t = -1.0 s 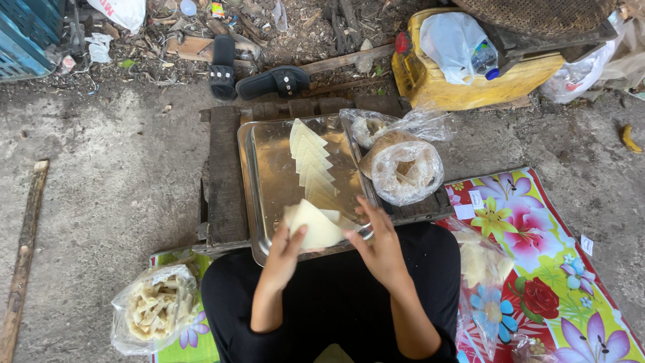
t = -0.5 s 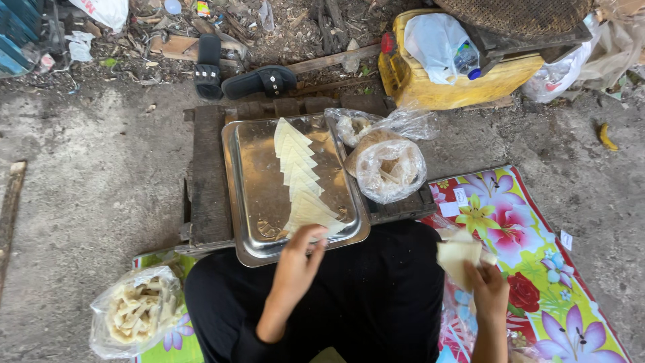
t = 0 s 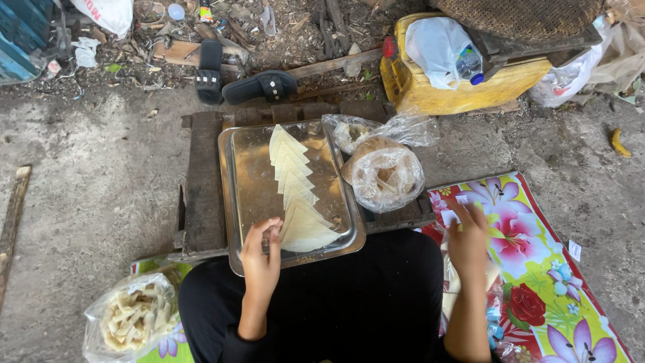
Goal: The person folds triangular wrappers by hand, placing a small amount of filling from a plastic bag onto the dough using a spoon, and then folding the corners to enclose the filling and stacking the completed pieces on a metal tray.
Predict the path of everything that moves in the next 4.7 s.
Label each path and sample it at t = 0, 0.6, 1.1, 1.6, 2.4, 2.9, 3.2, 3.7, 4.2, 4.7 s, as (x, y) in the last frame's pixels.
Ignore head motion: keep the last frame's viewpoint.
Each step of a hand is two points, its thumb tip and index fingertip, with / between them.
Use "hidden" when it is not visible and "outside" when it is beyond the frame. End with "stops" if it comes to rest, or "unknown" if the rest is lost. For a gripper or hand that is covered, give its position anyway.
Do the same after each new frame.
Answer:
left hand: (275, 230)/(274, 220) (275, 226)/(273, 215) (274, 226)/(274, 216) (300, 238)/(286, 215) (300, 237)/(286, 214) stops
right hand: (454, 220)/(452, 204) (355, 132)/(346, 132) (364, 128)/(355, 130) (329, 228)/(303, 221) (322, 231)/(298, 216) (341, 209)/(305, 195) (364, 135)/(351, 131) (362, 149)/(343, 148) (354, 165)/(334, 160) (360, 141)/(355, 140)

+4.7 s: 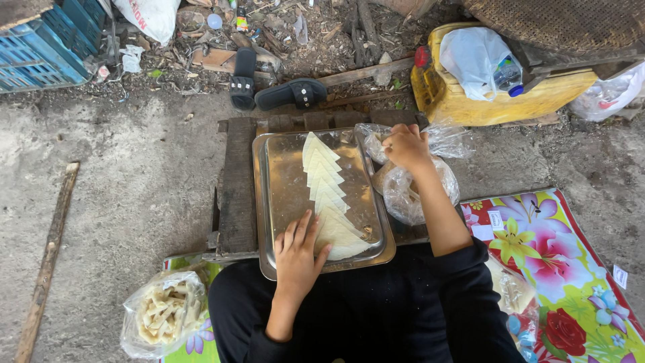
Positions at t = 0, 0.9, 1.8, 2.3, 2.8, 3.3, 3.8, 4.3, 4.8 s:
left hand: (329, 244)/(315, 218) (329, 244)/(316, 218) (331, 246)/(316, 217) (331, 246)/(317, 218) (331, 248)/(314, 207) (332, 254)/(314, 191) stops
right hand: (389, 150)/(384, 149) (329, 200)/(330, 195) (326, 184)/(329, 181) (324, 174)/(330, 171) (324, 181)/(330, 177) (323, 179)/(331, 172) (320, 163)/(336, 157) (324, 184)/(335, 170) (340, 153)/(332, 151)

